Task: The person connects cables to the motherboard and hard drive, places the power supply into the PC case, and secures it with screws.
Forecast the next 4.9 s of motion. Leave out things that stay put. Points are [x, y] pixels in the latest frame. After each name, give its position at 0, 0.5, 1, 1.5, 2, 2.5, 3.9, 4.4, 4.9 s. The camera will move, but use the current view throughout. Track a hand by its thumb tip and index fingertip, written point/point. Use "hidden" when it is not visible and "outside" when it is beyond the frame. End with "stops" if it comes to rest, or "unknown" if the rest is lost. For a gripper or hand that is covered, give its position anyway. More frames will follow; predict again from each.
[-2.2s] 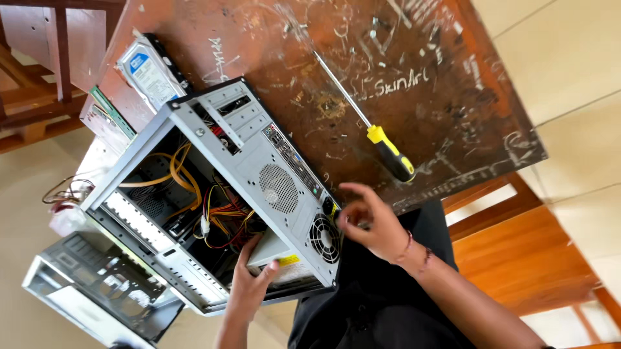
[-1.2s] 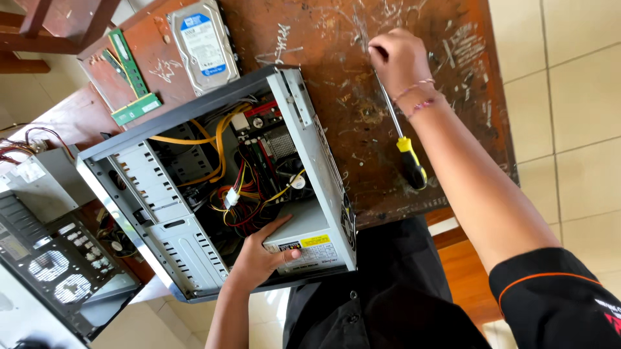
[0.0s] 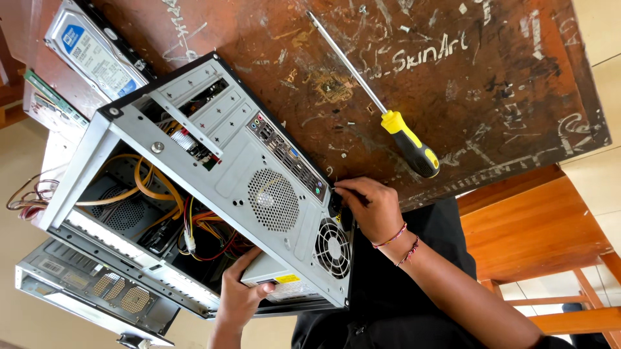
small metal screw: [334, 186] [333, 187] [333, 187] [330, 188] [329, 186] hidden hidden [347, 144] [340, 167]
right hand: [341, 191]/[335, 188] [341, 191]/[336, 188] [339, 191]/[335, 188] [338, 191]/[333, 188] [334, 191]/[332, 187] [334, 190]/[337, 188] [340, 185]/[342, 180] [354, 154]/[348, 149] [344, 182]/[342, 178]

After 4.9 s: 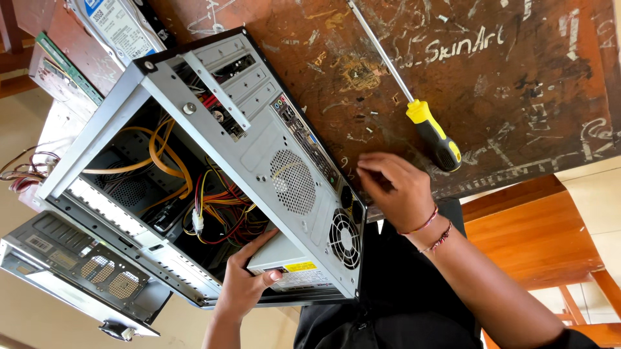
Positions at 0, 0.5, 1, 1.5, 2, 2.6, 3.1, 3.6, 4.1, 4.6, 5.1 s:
yellow and black screwdriver: [417, 111] [417, 111] [417, 111] [417, 111] [417, 111] [430, 130] [480, 175] [465, 172] [465, 173] [462, 173] [456, 156]
small metal screw: [358, 154] [349, 174] [343, 175] [346, 177] [350, 177] hidden hidden hidden hidden hidden hidden
right hand: [361, 170]/[359, 165] [355, 182]/[349, 176] [352, 181]/[344, 176] [356, 189]/[346, 182] [368, 184]/[354, 177] [454, 167]/[473, 133] [533, 166]/[522, 161] [517, 159]/[504, 159] [515, 159]/[504, 159] [510, 159]/[502, 160] [549, 139]/[548, 106]

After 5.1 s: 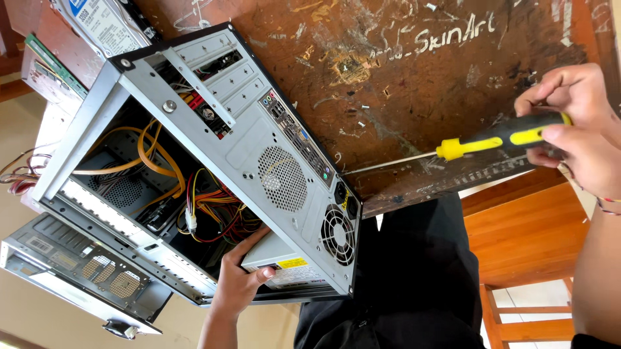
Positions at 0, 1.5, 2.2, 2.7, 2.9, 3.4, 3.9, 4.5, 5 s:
yellow and black screwdriver: [450, 149] [451, 147] [444, 153] [434, 163] [437, 168] [428, 169] [427, 163] [401, 153] [426, 171]
right hand: [545, 129]/[544, 95] [523, 134]/[517, 113] [496, 159]/[496, 119] [505, 176]/[482, 128] [496, 171]/[497, 139] [485, 182]/[468, 148] [463, 137]/[468, 154] [475, 176]/[455, 149] [462, 170]/[477, 179]

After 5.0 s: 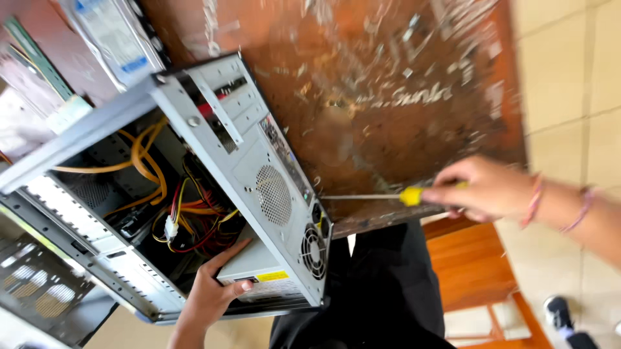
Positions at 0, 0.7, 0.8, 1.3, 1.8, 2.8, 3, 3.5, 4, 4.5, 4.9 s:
yellow and black screwdriver: [411, 196] [403, 158] [399, 150] [398, 148] [403, 158] stops
small metal screw: hidden hidden hidden hidden hidden hidden [317, 236] [310, 250] [304, 256] [306, 242] hidden
left hand: [250, 284]/[247, 242] [255, 286]/[207, 244] [256, 282]/[208, 243] [248, 267]/[222, 240] [258, 271]/[228, 244] [250, 282]/[221, 252] [251, 280]/[221, 249] [253, 276]/[221, 245] [253, 275]/[218, 246] stops
right hand: [425, 201]/[435, 209] [418, 167]/[424, 147] [413, 161]/[421, 141] [411, 165]/[419, 139] [464, 98]/[465, 83] [359, 180]/[354, 172] [328, 242]/[319, 229] [315, 254]/[305, 228] [311, 254]/[294, 238] [307, 245]/[307, 235] [311, 246]/[310, 245]

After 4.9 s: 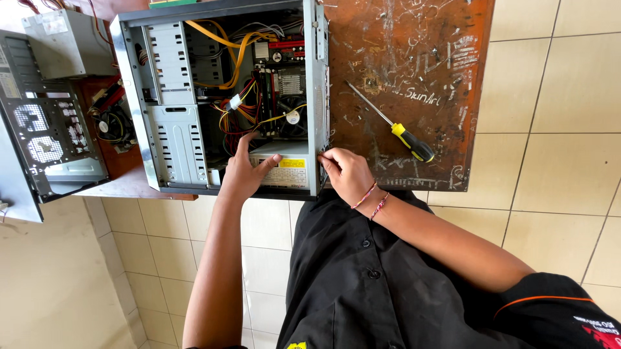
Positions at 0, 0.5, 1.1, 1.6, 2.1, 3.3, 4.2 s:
yellow and black screwdriver: [398, 129] [398, 129] [398, 129] [397, 132] [427, 170] [407, 173] [408, 170]
right hand: [322, 159]/[320, 159] [323, 157]/[322, 163] [329, 151]/[334, 170] [402, 152]/[415, 128] [431, 182]/[438, 167] [415, 184]/[417, 170] [421, 178]/[419, 164]

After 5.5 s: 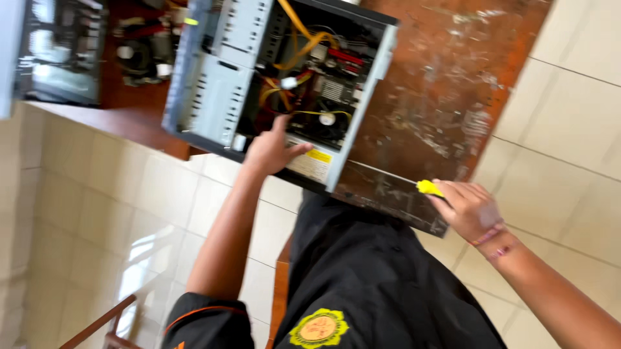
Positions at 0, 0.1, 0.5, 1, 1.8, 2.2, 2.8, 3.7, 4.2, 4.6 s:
yellow and black screwdriver: [426, 187] [429, 184] [423, 206] [450, 179] [431, 193] [418, 203] [422, 201] [425, 193] [430, 192] [428, 185]
left hand: [313, 146]/[286, 118] [314, 147]/[287, 118] [314, 149]/[288, 118] [310, 153]/[289, 129] [317, 154]/[292, 121] [418, 215]/[414, 201] [410, 189]/[412, 182] [445, 190]/[430, 176] [446, 193]/[435, 175] [438, 180]/[433, 171]
right hand: [431, 197]/[435, 184] [431, 195]/[436, 181] [423, 221]/[412, 213] [444, 187]/[445, 172] [428, 205]/[436, 189] [418, 200]/[417, 212] [440, 228]/[436, 200] [444, 210]/[448, 191] [458, 186]/[448, 194] [449, 189]/[450, 193]

